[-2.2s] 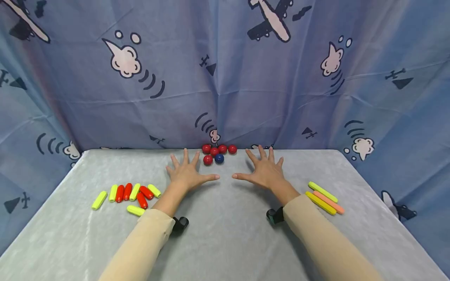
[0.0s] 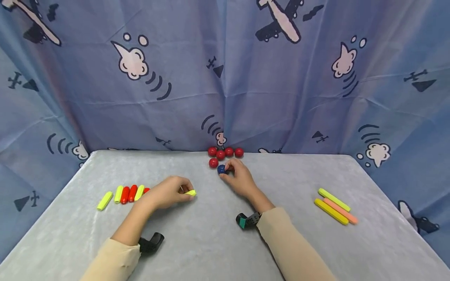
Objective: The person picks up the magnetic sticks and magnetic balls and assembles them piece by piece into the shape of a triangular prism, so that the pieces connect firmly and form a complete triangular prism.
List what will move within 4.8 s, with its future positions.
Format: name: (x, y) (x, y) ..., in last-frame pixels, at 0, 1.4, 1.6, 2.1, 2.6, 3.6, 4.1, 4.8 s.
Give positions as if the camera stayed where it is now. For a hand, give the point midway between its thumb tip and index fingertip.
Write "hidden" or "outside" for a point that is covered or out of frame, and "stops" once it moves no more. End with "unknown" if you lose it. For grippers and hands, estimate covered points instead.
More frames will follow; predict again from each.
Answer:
blue magnetic ball: (221, 169) (229, 164) (229, 164) (232, 166) (233, 170) (241, 164) stops
short yellow magnetic stick: (190, 194) (224, 177) (223, 177) (223, 171) (222, 171) (227, 161) stops
left hand: (200, 196) (234, 175) (234, 174) (231, 170) (227, 165) (223, 160) (222, 156) (224, 156)
right hand: (231, 171) (238, 160) (238, 161) (235, 163) (231, 171) (239, 162) stops

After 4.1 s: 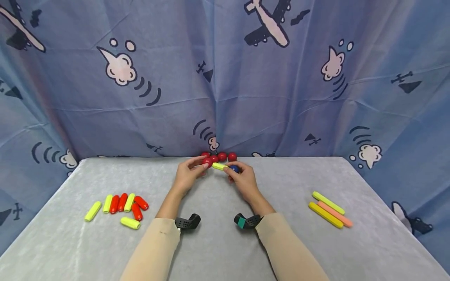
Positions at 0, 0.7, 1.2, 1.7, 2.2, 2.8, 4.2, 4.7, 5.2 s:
blue magnetic ball: (235, 169) (234, 171) (231, 189) (232, 188) stops
short yellow magnetic stick: (219, 166) (220, 169) (223, 178) (225, 176) stops
red magnetic ball: (207, 162) (209, 164) (215, 168) (216, 167) stops
short red magnetic stick: (141, 203) (141, 203) (141, 203) (141, 203) (141, 203) (143, 201) (208, 175) (210, 175) (212, 176)
left hand: (215, 161) (216, 161) (221, 166) (197, 175) (158, 192) (155, 203) (219, 175) (220, 173) (223, 175)

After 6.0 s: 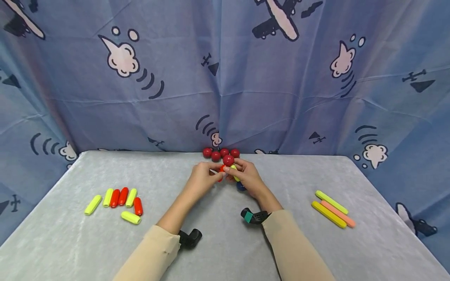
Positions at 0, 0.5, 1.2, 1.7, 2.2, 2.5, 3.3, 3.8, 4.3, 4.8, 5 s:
blue magnetic ball: (240, 187) (242, 184) (244, 182) (243, 182) (242, 182) (244, 184) (238, 184) (228, 181) (225, 181) (222, 183) (217, 186)
short yellow magnetic stick: (235, 173) (239, 171) (242, 168) (241, 168) (240, 169) (242, 170) (244, 173) (239, 172) (236, 174) (234, 175) (231, 182)
red magnetic ball: (229, 160) (234, 156) (239, 153) (239, 153) (239, 154) (240, 156) (252, 159) (250, 162) (248, 163) (247, 166) (242, 179)
short red magnetic stick: (221, 172) (225, 167) (229, 163) (228, 162) (227, 162) (227, 163) (237, 157) (236, 157) (235, 157) (234, 161) (232, 168)
red magnetic ball: (216, 156) (216, 156) (218, 157) (216, 162) (215, 168) (215, 169) (217, 162) (221, 160) (220, 158) (220, 156) (225, 162)
left hand: (233, 170) (222, 162) (230, 159) (228, 162) (224, 166) (223, 166) (225, 160) (229, 158) (228, 155) (229, 156) (232, 160)
right hand: (232, 166) (238, 159) (243, 156) (244, 154) (243, 155) (244, 156) (248, 155) (245, 157) (244, 159) (240, 161) (238, 164)

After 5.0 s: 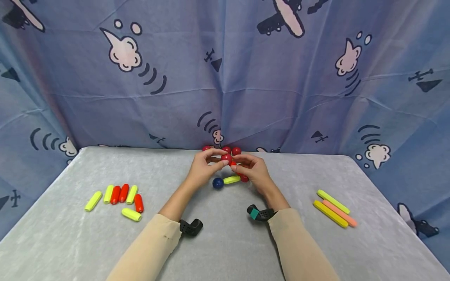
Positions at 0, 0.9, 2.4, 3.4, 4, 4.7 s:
short yellow magnetic stick: (131, 214) (131, 214) (187, 168) (220, 166) stops
left hand: (234, 157) (183, 170) (202, 163) (231, 160) (235, 168) (232, 171)

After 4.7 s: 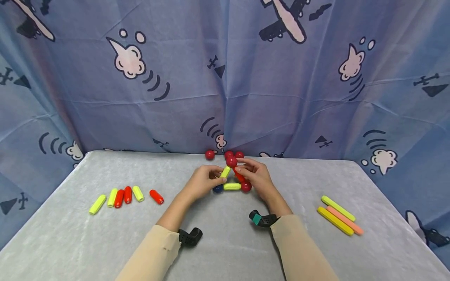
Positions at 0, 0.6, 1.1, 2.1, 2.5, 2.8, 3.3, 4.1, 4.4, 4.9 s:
blue magnetic ball: (218, 188) (210, 195) (210, 195) (210, 195) (210, 195) (210, 195) (208, 190) (203, 180) stops
short yellow magnetic stick: (232, 187) (225, 196) (225, 196) (225, 196) (225, 196) (225, 196) (221, 194) (204, 192) (198, 190) (192, 188)
red magnetic ball: (246, 187) (240, 198) (240, 198) (240, 198) (240, 198) (240, 198) (235, 200) (206, 206) (193, 204) (182, 199)
short red magnetic stick: (239, 175) (233, 186) (233, 186) (233, 186) (233, 186) (233, 186) (232, 187) (218, 197) (208, 199) (198, 199)
red magnetic ball: (231, 162) (226, 175) (226, 175) (226, 175) (226, 175) (226, 175) (230, 175) (229, 187) (222, 194) (213, 199)
short yellow magnetic stick: (224, 174) (219, 184) (219, 184) (219, 184) (219, 184) (219, 184) (220, 182) (215, 184) (211, 187) (207, 188)
short red magnetic stick: (156, 197) (156, 197) (155, 200) (200, 177) (211, 180) (214, 183) (209, 182) (202, 169) stops
left hand: (234, 176) (223, 184) (174, 197) (213, 174) (221, 177) (224, 185) (219, 187) (213, 177) (211, 173) (206, 175)
right hand: (244, 164) (236, 174) (236, 175) (235, 175) (235, 175) (235, 175) (237, 174) (233, 188) (228, 195) (214, 196)

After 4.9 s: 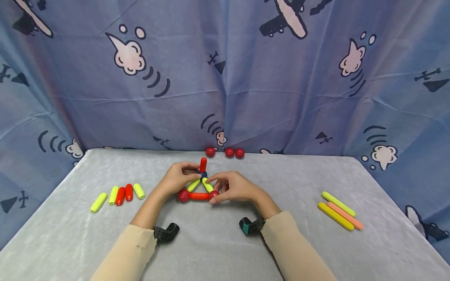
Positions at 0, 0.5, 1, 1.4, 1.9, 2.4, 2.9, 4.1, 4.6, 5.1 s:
blue magnetic ball: (203, 176) (207, 171) (219, 167) stops
short yellow magnetic stick: (193, 185) (199, 179) (207, 172) stops
red magnetic ball: (184, 196) (190, 188) (195, 178) stops
short red magnetic stick: (200, 196) (204, 191) (207, 184) stops
short yellow magnetic stick: (208, 185) (213, 181) (219, 179) stops
short red magnetic stick: (203, 165) (209, 160) (222, 158) stops
short yellow magnetic stick: (139, 190) (139, 190) (139, 190) (140, 191) (151, 179) (192, 164) (196, 165) stops
short red magnetic stick: (129, 192) (129, 192) (129, 192) (129, 192) (129, 192) (129, 192) (129, 192) (129, 192) (130, 189) (141, 185)
left hand: (207, 172) (207, 183) (198, 173) (155, 189) (166, 181) (200, 164) (205, 166) (146, 184) (142, 190) (150, 188)
right hand: (216, 192) (219, 188) (222, 185) stops

